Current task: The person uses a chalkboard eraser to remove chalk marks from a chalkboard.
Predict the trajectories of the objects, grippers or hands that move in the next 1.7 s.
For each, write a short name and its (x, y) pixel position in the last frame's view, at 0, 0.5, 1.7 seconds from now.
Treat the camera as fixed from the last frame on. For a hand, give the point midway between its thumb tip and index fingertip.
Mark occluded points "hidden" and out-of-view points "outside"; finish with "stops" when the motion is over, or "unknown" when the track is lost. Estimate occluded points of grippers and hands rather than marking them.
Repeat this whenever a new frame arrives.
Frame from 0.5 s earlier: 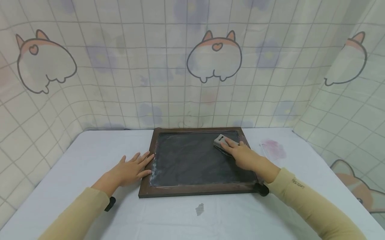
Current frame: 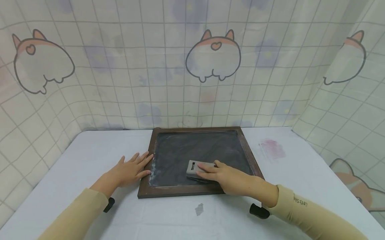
gray chalkboard eraser: (200, 171) (221, 147) hidden
right hand: (210, 171) (226, 150) unknown

